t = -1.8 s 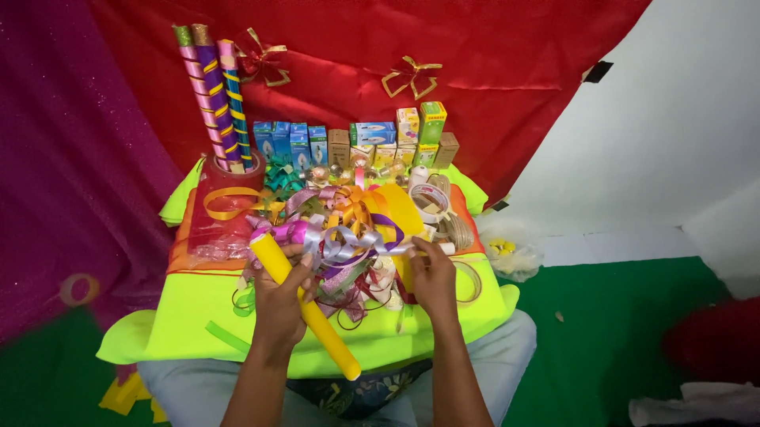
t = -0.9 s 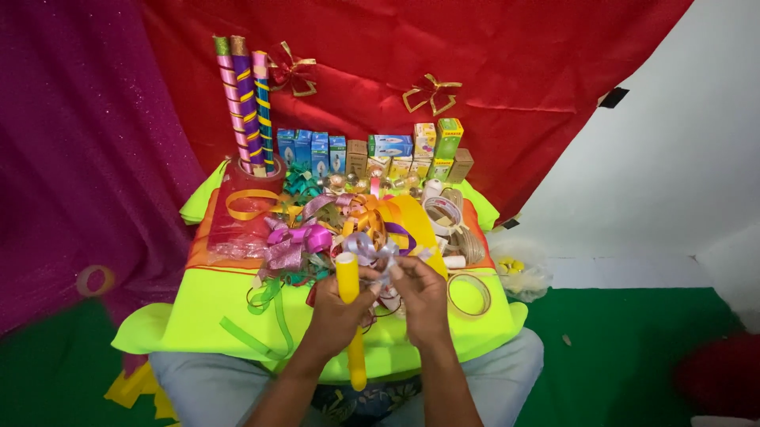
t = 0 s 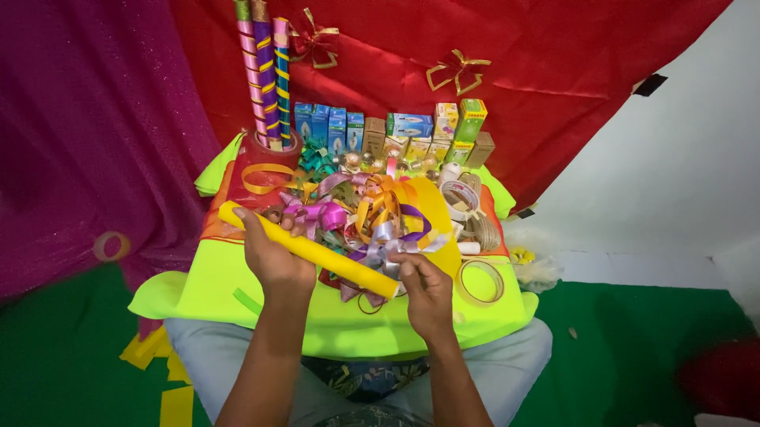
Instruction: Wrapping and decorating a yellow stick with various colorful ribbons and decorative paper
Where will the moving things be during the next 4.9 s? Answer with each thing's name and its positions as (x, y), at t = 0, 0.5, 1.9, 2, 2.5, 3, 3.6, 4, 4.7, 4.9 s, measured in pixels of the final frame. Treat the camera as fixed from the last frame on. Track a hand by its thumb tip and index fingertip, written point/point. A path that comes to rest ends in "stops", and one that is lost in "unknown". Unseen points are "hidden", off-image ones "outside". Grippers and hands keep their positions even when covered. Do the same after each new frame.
yellow paper-wrapped stick: (309, 250) (329, 240) (362, 307) (363, 311) (369, 295) (330, 256) (364, 296) (357, 316) (325, 258) (324, 262)
silver-lavender satin ribbon: (392, 247) (396, 244) (407, 246) (407, 246) (404, 247) (395, 252) (407, 251) (395, 253) (374, 236) (367, 234)
left hand: (242, 213)/(270, 219) (298, 224)/(279, 215) (370, 273)/(386, 260) (367, 269)/(381, 255) (359, 250)/(374, 237) (290, 218)/(304, 201) (370, 261)/(381, 244) (365, 276)/(372, 259) (316, 217)/(323, 208) (320, 219)/(328, 210)
right hand: (406, 262)/(390, 257) (406, 261)/(401, 256) (426, 258)/(428, 245) (424, 259)/(439, 236) (422, 262)/(425, 249) (424, 264)/(422, 255) (422, 270)/(428, 256) (362, 293)/(357, 285) (438, 237)/(443, 250) (439, 239)/(443, 249)

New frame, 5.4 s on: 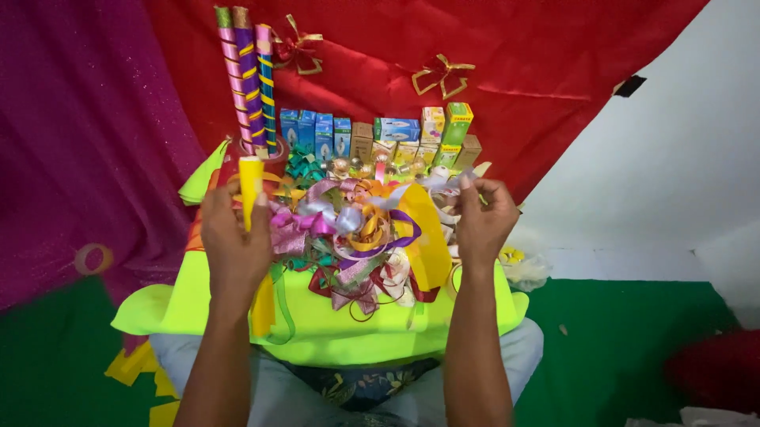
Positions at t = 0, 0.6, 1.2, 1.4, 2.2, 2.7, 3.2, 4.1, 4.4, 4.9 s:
yellow paper-wrapped stick: (256, 246) (345, 296) (342, 284) (342, 285) (355, 286) (306, 245) (371, 218) (350, 239) (336, 271) (348, 280)
silver-lavender satin ribbon: (356, 212) (376, 257) (367, 261) (367, 263) (375, 231) (312, 228) (300, 245) (390, 280) (326, 244) (313, 248)
left hand: (260, 201)/(245, 182) (349, 244)/(362, 229) (374, 248)/(365, 223) (369, 247)/(364, 226) (333, 229)/(372, 237) (223, 230)/(266, 196) (258, 209)/(258, 199) (402, 289)/(404, 288) (376, 292)/(381, 294) (382, 271)/(383, 276)
right hand: (466, 177)/(470, 180) (396, 249)/(398, 244) (374, 266)/(371, 262) (375, 266)/(372, 260) (389, 237)/(390, 230) (365, 281)/(364, 261) (424, 256)/(430, 240) (400, 261)/(407, 244) (393, 273)/(401, 248) (382, 272)/(382, 264)

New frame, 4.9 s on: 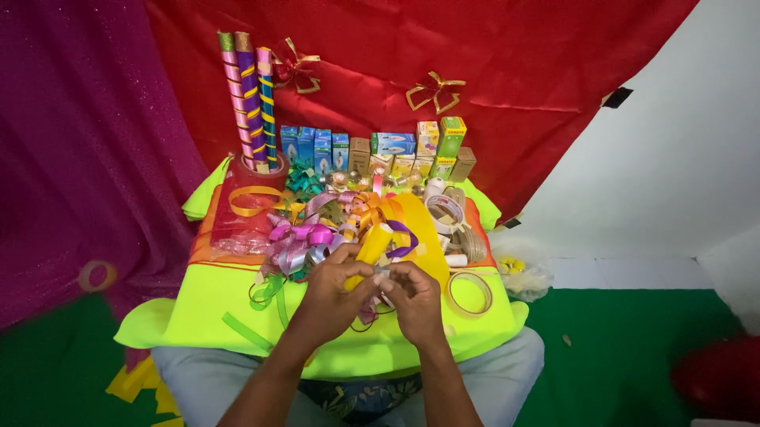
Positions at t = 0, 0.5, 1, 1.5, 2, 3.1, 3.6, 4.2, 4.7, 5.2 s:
yellow paper-wrapped stick: (346, 288) (349, 316) (346, 332) (337, 332) (332, 331) (333, 339) stops
silver-lavender satin ribbon: (311, 257) (319, 256) (326, 253) (329, 255) (325, 256) (333, 255) stops
left hand: (378, 279)/(379, 283) (373, 287)/(359, 252) (340, 284)/(352, 252) (359, 282)/(367, 281) (359, 286)/(352, 256) (363, 290)/(349, 289) (368, 296)/(353, 290) (371, 301)/(355, 293) (374, 302)/(358, 296) (363, 292)/(354, 305)
right hand: (379, 280)/(379, 272) (415, 264)/(411, 264) (408, 267)/(406, 261) (394, 279)/(390, 271) (381, 286)/(376, 277) (379, 284)/(378, 270) (372, 289)/(374, 287) stops

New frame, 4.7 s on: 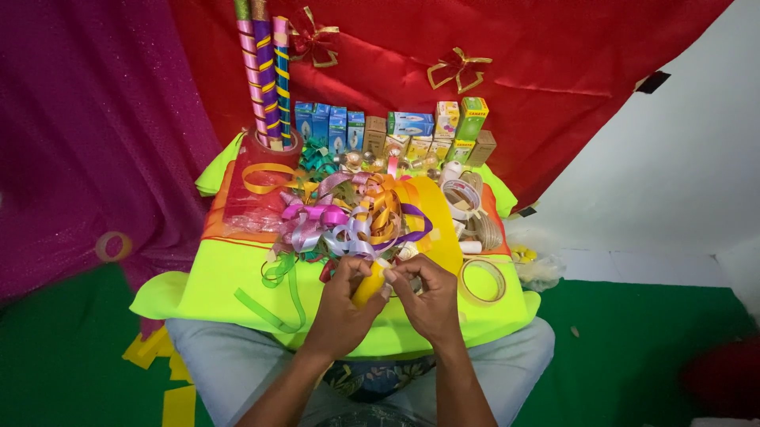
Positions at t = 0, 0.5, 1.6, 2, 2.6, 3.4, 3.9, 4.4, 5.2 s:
yellow paper-wrapped stick: (347, 323) (350, 323) (353, 337) (351, 327) (349, 320) (357, 327) (352, 331) (353, 337) (352, 321)
silver-lavender satin ribbon: (348, 240) (349, 240) (349, 240) (350, 243) (351, 243) (355, 247) stops
left hand: (387, 287)/(371, 280) (377, 277)/(367, 290) (386, 293)/(371, 283) (372, 283)/(369, 268) (367, 279)/(370, 267) (371, 287)/(380, 273) (363, 283)/(381, 275) (370, 291)/(380, 282) (363, 285)/(374, 273)

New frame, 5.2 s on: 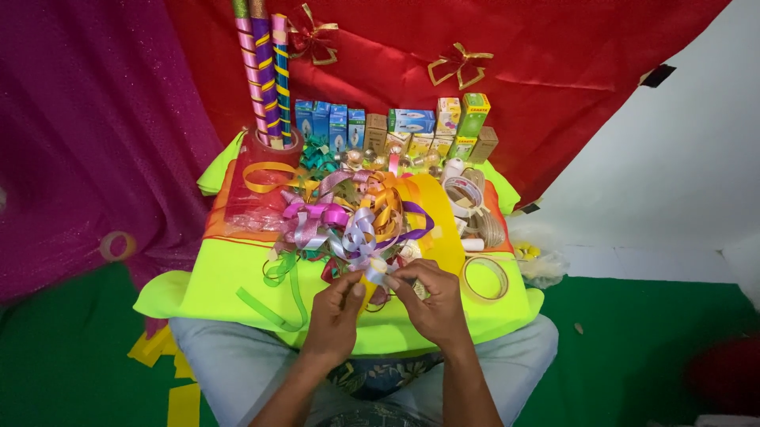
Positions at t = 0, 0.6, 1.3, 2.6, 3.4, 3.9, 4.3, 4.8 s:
yellow paper-wrapped stick: (353, 320) (354, 324) (353, 323) (364, 323) (360, 315) (359, 309) (356, 306) (368, 324)

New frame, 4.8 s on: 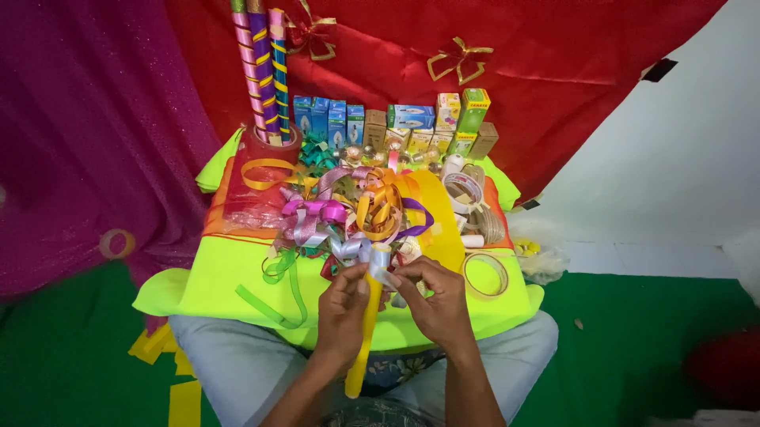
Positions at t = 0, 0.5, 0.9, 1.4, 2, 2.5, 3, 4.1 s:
yellow paper-wrapped stick: (367, 321) (369, 323) (371, 313) (367, 285) (382, 293) (376, 297) stops
silver-lavender satin ribbon: (363, 254) (360, 254) (358, 246) (346, 239) (348, 250) stops
left hand: (368, 282)/(373, 267) (377, 284)/(380, 273) (368, 266)/(376, 264) (343, 248)/(349, 232) (336, 254)/(357, 247) (341, 270)/(357, 243) (342, 270)/(359, 260) (335, 259)/(332, 274)
right hand: (387, 278)/(387, 276) (386, 281)/(384, 279) (399, 265)/(401, 255) (360, 291)/(374, 258) (374, 304)/(367, 252) (363, 302)/(352, 261) (367, 308)/(360, 266) (366, 304)/(352, 270)

